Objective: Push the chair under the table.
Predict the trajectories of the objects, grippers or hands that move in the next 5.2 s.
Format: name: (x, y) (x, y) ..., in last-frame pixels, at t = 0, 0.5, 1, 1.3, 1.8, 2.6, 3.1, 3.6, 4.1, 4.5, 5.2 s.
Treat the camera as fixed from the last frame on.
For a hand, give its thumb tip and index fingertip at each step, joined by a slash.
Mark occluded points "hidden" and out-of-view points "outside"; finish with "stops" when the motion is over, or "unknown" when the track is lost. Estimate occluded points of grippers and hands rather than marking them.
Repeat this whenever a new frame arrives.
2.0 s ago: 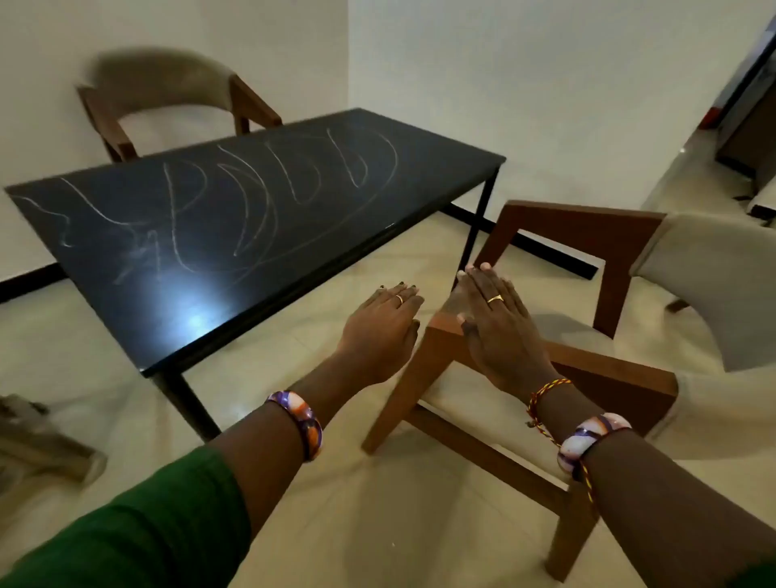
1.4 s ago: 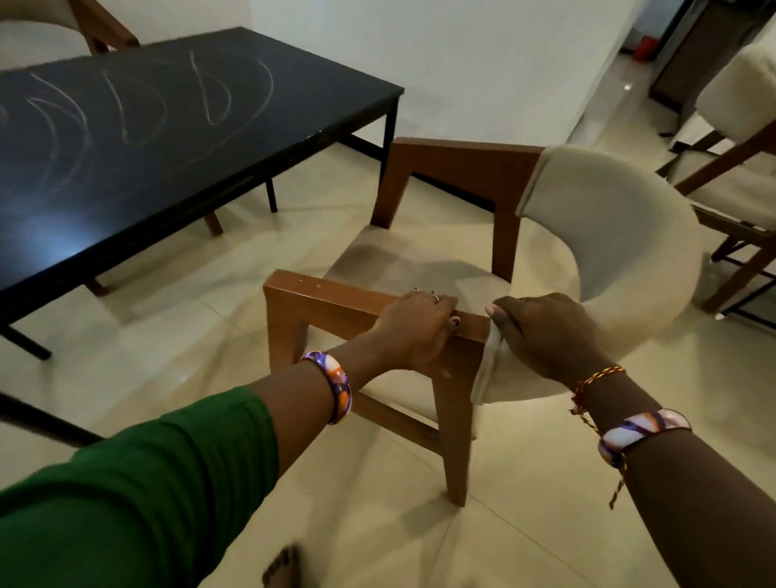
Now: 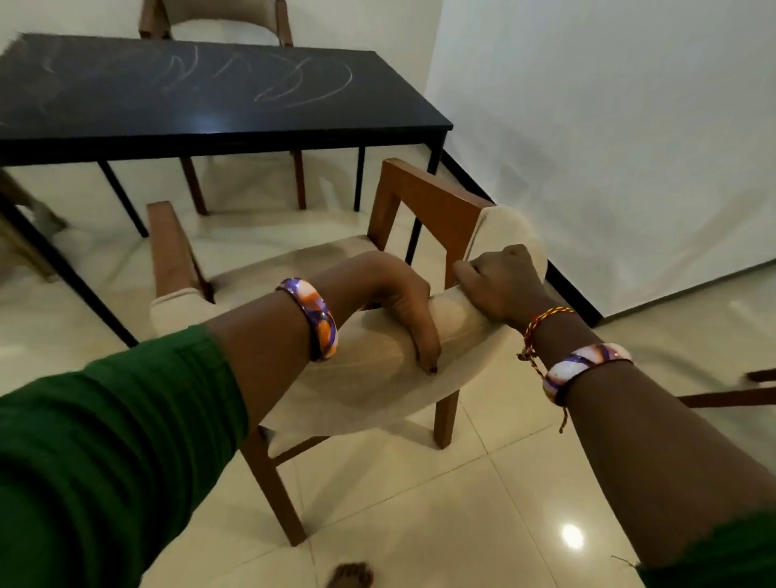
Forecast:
wooden armchair with beige upholstery: (352, 321) (415, 390) (429, 403) (415, 377) (381, 339) (323, 302) (306, 283) (292, 275) (292, 273) (294, 276) (268, 265)
left hand: (428, 358)/(422, 316) (457, 408)/(418, 355) (467, 373)/(410, 386) (430, 334)/(396, 351) (385, 291)/(360, 312) (285, 234)/(278, 258) (262, 206)/(258, 230) (235, 188)/(234, 218) (240, 187)/(237, 216) (237, 193)/(227, 208) (438, 213)/(414, 189)
right hand: (455, 259)/(461, 289) (471, 324)/(472, 335) (506, 378)/(485, 365) (489, 333)/(470, 330) (451, 290)/(440, 297) (356, 241)/(360, 255) (327, 208)/(341, 232) (305, 194)/(317, 213) (307, 197)/(318, 213) (318, 202)/(323, 208) (425, 178)/(408, 173)

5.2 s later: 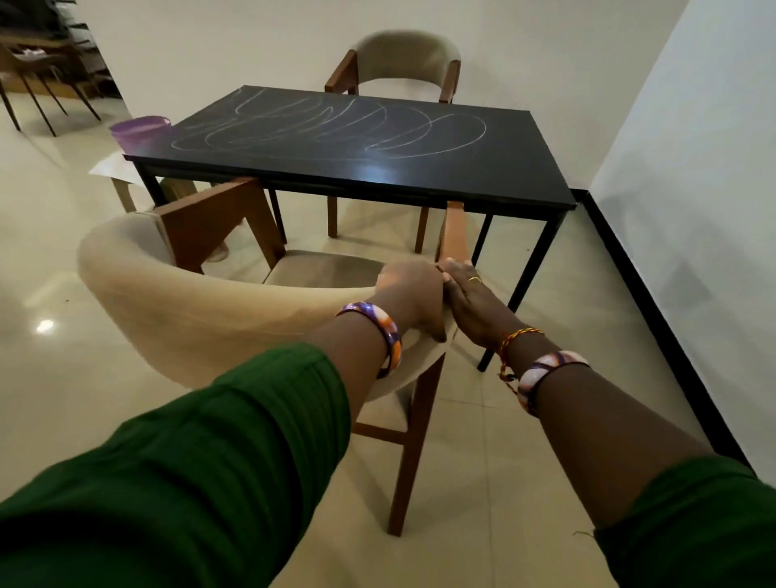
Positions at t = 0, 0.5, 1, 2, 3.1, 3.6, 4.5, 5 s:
wooden armchair with beige upholstery: (297, 309) (274, 320) (439, 43) stops
wooden armchair with beige upholstery: (396, 70) (396, 70) (396, 70) (396, 70) (396, 70) (396, 70) (416, 92) (407, 93)
left hand: (444, 325)/(429, 284) (467, 283)/(456, 268) (460, 230)/(450, 229) (532, 171)/(523, 163) (528, 121)/(519, 114) (506, 104)/(504, 113) (461, 78)/(448, 70) (441, 75)/(441, 92)
right hand: (442, 275)/(435, 261) (461, 253)/(443, 240) (452, 215)/(436, 210) (532, 173)/(520, 173) (524, 120)/(515, 114) (513, 110)/(508, 121) (458, 76)/(447, 74) (450, 74)/(450, 76)

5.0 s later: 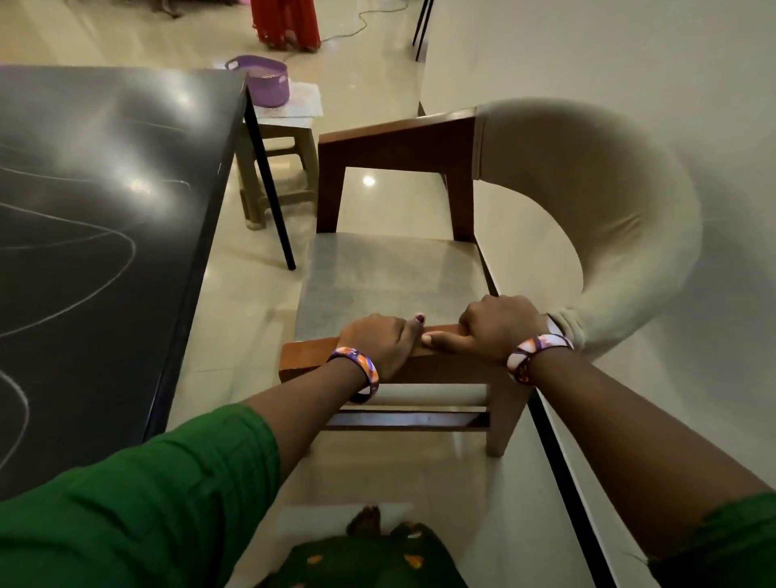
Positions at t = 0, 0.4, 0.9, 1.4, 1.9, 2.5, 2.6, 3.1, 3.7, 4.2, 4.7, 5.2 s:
wooden armchair with beige upholstery: (449, 267) (457, 313) (463, 358) (443, 342) (415, 306) (380, 266) (376, 267) (377, 293) (382, 295) (387, 303) (397, 304) (446, 311)
left hand: (423, 312)/(399, 340) (419, 362)/(400, 390) (455, 466)/(417, 465) (423, 441)/(388, 439) (365, 381)/(343, 382) (309, 319)/(299, 335) (310, 319)/(300, 337) (310, 352)/(302, 366) (311, 346)/(305, 364) (316, 366)/(306, 378) (305, 355)/(301, 363) (550, 340)/(502, 304)
right hand: (424, 335)/(480, 340) (433, 391)/(481, 384) (457, 460)/(511, 461) (423, 434)/(482, 449) (365, 382)/(415, 387) (307, 330)/(355, 345) (310, 332)/(358, 347) (317, 361)/(359, 370) (323, 362)/(362, 373) (329, 374)/(367, 388) (352, 366)/(370, 355) (559, 288)/(531, 256)

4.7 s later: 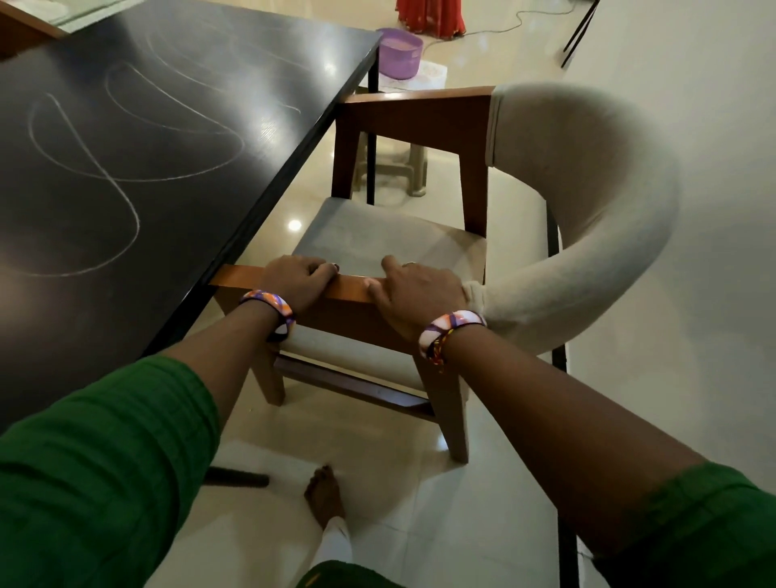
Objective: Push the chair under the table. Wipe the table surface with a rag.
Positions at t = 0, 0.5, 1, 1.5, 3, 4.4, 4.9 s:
wooden armchair with beige upholstery: (434, 249) (480, 260) (488, 255) (496, 228) (454, 194) (404, 43) hidden
checkered rag: hidden hidden hidden hidden hidden (403, 33) (391, 61)
left hand: (339, 258)/(335, 271) (565, 310)/(530, 267) (565, 290)/(507, 269) (541, 161)/(541, 156) (435, 84)/(417, 92) (405, 36)/(399, 46) (388, 51)/(381, 60)
right hand: (370, 272)/(392, 275) (589, 256)/(576, 228) (594, 182)/(593, 177) (577, 109)/(565, 81) (491, 88)/(465, 93) (414, 37)/(408, 45) (395, 67)/(399, 67)

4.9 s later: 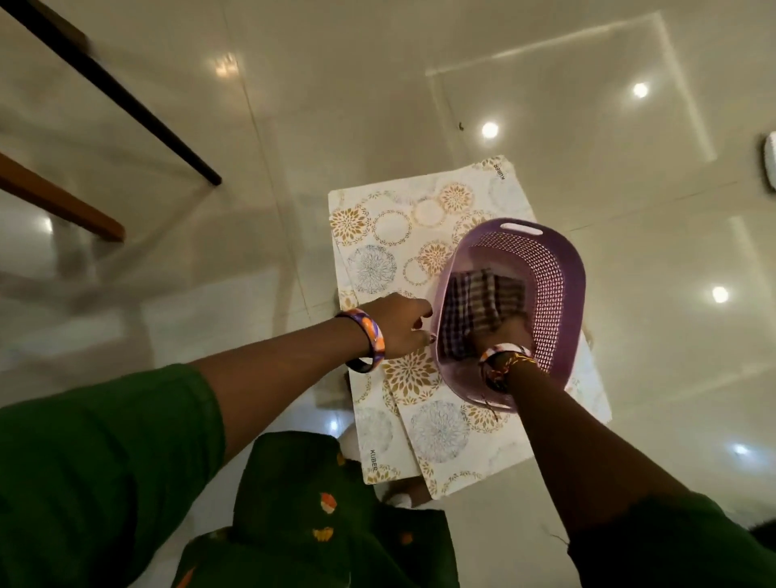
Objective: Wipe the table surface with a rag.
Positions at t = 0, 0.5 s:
left hand: (432, 331)/(427, 308) (387, 314)/(380, 303)
right hand: (468, 331)/(500, 321) (482, 340)/(491, 331)

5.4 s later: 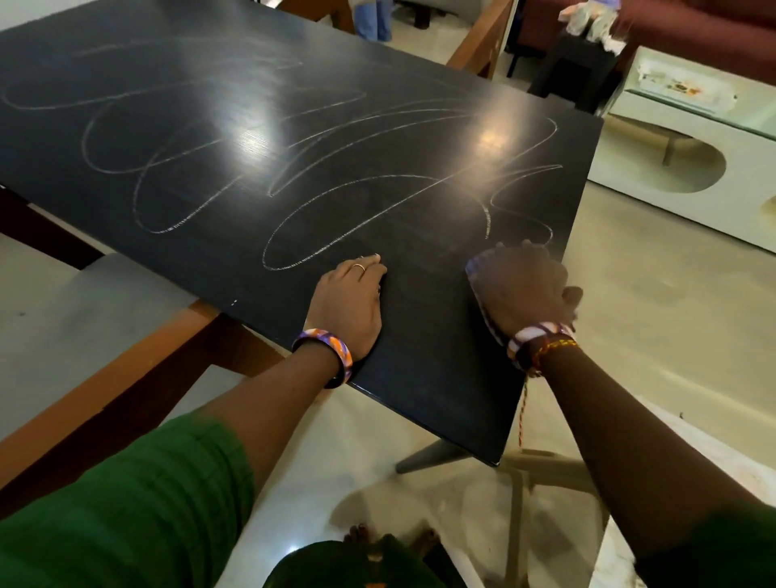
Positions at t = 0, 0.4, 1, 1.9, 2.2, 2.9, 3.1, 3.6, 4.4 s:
checkered rag: (509, 281) (505, 290) (531, 232) (513, 222) (520, 176) (500, 206) (541, 181) (536, 175) (462, 170)
left hand: (376, 281)/(383, 255) (406, 288)/(411, 270) (430, 230)/(441, 206) (425, 230)/(425, 214) (437, 213)/(429, 214) (443, 213)/(437, 208) (439, 217)/(437, 209) (439, 213)/(438, 207) (446, 212)/(439, 209)
right hand: (476, 275)/(501, 244) (467, 300)/(482, 257) (503, 227)/(519, 201) (492, 216)/(504, 188) (492, 165)/(506, 147) (483, 196)/(492, 167) (507, 162)/(529, 146) (517, 157)/(538, 140) (447, 153)/(452, 133)

